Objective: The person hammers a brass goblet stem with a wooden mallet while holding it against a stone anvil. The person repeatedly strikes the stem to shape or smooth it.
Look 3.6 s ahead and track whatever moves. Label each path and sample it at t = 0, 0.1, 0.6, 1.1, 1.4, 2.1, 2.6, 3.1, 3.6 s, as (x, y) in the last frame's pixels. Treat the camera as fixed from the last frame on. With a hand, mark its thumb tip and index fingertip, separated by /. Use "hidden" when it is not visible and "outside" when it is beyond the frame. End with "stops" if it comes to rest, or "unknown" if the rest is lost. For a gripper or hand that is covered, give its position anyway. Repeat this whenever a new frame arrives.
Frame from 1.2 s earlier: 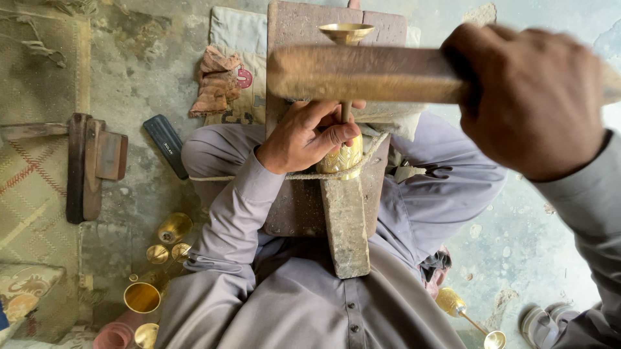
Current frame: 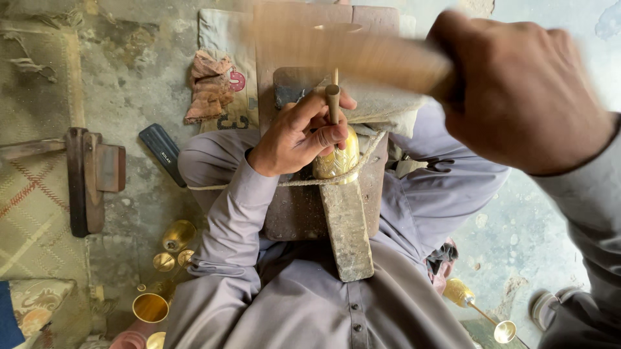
wooden mallet stick: (408, 64) (404, 54) (409, 48) (578, 166) (501, 194) (500, 181) (523, 125) (453, 99) (451, 97)
small metal chisel: (334, 111) (332, 111) (331, 115) (233, 139) (210, 201) (288, 137) (337, 124) (336, 126) (334, 121)
left hand: (344, 135)/(355, 110) (343, 135)/(352, 110) (343, 138)/(352, 112) (248, 141)/(237, 130) (220, 195)/(208, 188) (308, 145)/(295, 127) (346, 146)/(340, 106) (346, 146)/(341, 113) (348, 145)/(333, 114)
right hand: (446, 68)/(444, 40) (454, 62)/(452, 41) (448, 74)/(444, 54) (506, 183)/(519, 178) (468, 194)/(471, 195) (461, 191)/(462, 192) (489, 169)/(510, 145) (499, 112)/(498, 84) (498, 102)/(495, 69)

